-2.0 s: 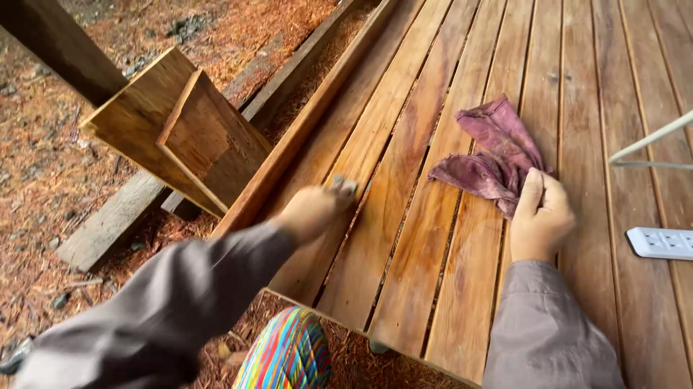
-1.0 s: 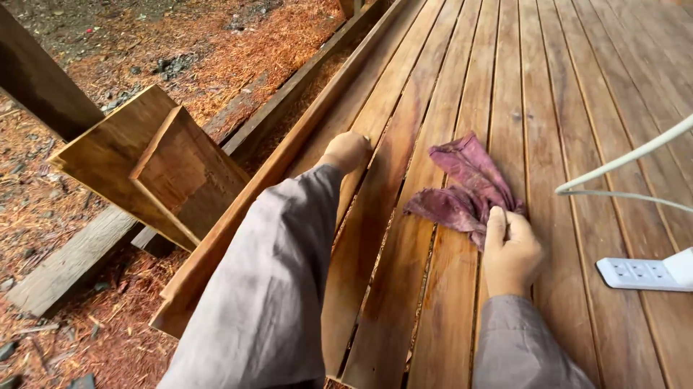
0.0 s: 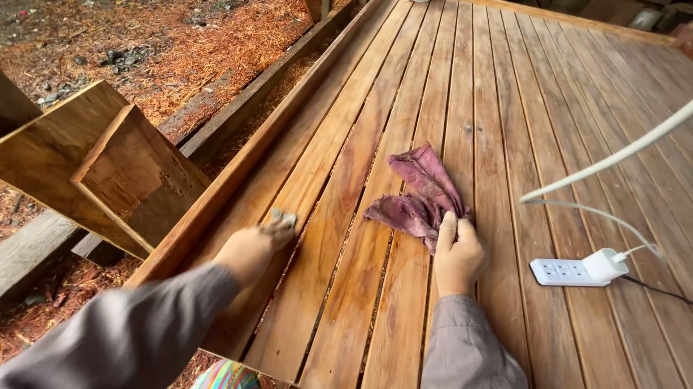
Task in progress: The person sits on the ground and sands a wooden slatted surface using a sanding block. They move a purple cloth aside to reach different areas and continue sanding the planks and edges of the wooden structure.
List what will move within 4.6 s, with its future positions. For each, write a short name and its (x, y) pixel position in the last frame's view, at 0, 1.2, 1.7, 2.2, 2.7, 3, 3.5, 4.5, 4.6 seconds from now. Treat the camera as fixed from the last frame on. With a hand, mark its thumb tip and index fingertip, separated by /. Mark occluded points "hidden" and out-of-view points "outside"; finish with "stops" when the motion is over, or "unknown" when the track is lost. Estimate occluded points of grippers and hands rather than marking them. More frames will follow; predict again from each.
small grey sanding block: (283, 220) (234, 275) (208, 247) (211, 246) (291, 306) (174, 297) (191, 218) (221, 178) (193, 219)
purple cloth: (422, 197) (424, 197) (424, 195) (424, 195) (416, 196) (420, 195) (425, 199) (433, 198) (436, 200)
left hand: (268, 245)/(285, 237) (217, 312)/(247, 286) (201, 288)/(223, 260) (197, 278)/(221, 261) (277, 342)/(291, 317) (178, 337)/(195, 303) (184, 245)/(201, 238) (201, 200)/(235, 180) (177, 243)/(213, 220)

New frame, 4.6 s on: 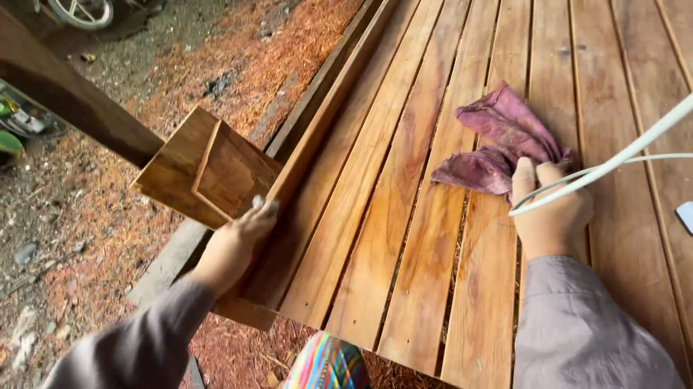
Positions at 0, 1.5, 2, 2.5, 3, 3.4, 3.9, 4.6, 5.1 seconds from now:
small grey sanding block: (262, 203) (271, 183) (251, 205) (264, 195) (243, 237) (243, 238) (302, 142) (310, 133) (259, 198)
left hand: (253, 225)/(278, 202) (269, 203)/(282, 188) (246, 226)/(255, 215) (262, 213)/(274, 208) (271, 292)/(263, 261) (250, 253)/(229, 221) (314, 148)/(298, 153) (321, 139)/(304, 140) (277, 213)/(258, 209)

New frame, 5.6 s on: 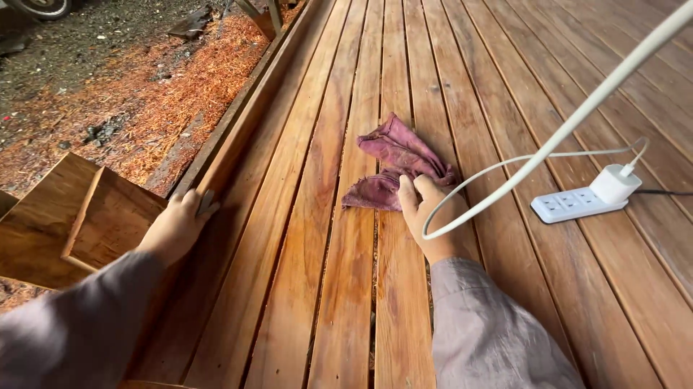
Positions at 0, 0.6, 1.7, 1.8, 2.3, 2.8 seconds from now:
small grey sanding block: (205, 201) (146, 284) (154, 283) stops
left hand: (211, 213)/(197, 206) (156, 299)/(135, 300) (164, 301)/(147, 297) (165, 298)/(143, 298) (166, 297)/(150, 290) (166, 294)/(148, 300)

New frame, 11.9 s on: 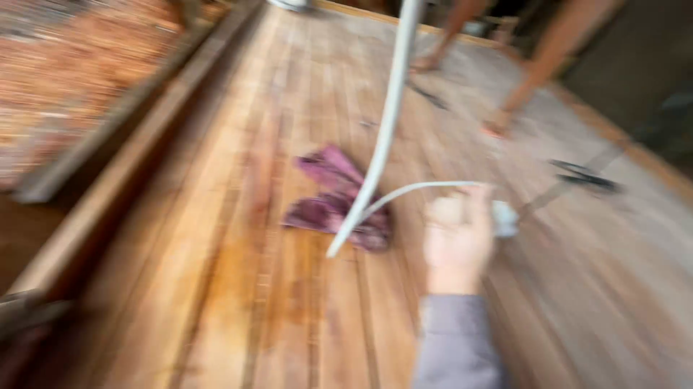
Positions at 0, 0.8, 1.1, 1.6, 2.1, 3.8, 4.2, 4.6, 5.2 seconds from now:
small grey sanding block: (22, 308) (12, 312) (16, 317) (9, 350) (35, 328) (383, 134) (387, 173) (388, 184) (377, 178)
left hand: (34, 321)/(48, 292) (27, 332)/(6, 326) (32, 337)/(13, 313) (12, 366)/outside (36, 339)/(12, 332) (393, 153)/(384, 133) (399, 182)/(384, 168) (415, 198)/(383, 184) (401, 194)/(372, 178)
right hand: (484, 190)/(466, 199) (484, 218)/(480, 233) (459, 193)/(455, 177) (418, 199)/(423, 194) (493, 215)/(530, 230) (463, 238)/(497, 244) (465, 242)/(498, 246) (466, 239)/(499, 243) (466, 233)/(499, 243)

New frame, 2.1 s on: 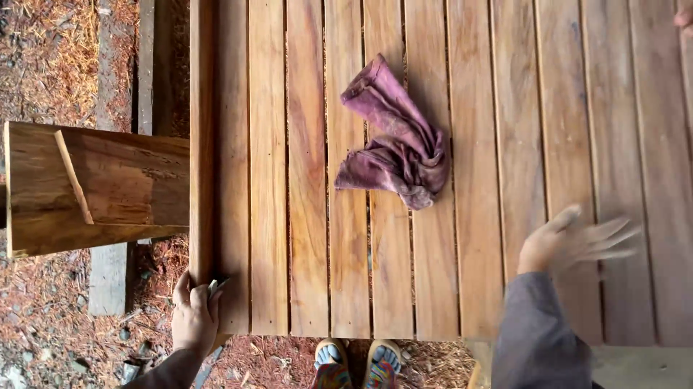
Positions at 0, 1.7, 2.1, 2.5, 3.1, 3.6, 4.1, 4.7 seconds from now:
small grey sanding block: (215, 287) (458, 39) (451, 129) (452, 148) (443, 118) (448, 151) (445, 153) (442, 123)
left hand: (219, 295)/(206, 290) (470, 74)/(460, 36) (465, 146)/(450, 116) (480, 176)/(446, 143) (471, 145)/(437, 116) (465, 177)/(446, 134) (469, 168)/(441, 137) (460, 148)/(438, 107)
right hand: (576, 208)/(629, 217) (542, 196)/(589, 200) (543, 198)/(589, 200) (546, 195)/(592, 197) (547, 192)/(592, 198) (548, 192)/(593, 196) (549, 193)/(592, 200) (547, 197)/(592, 202)

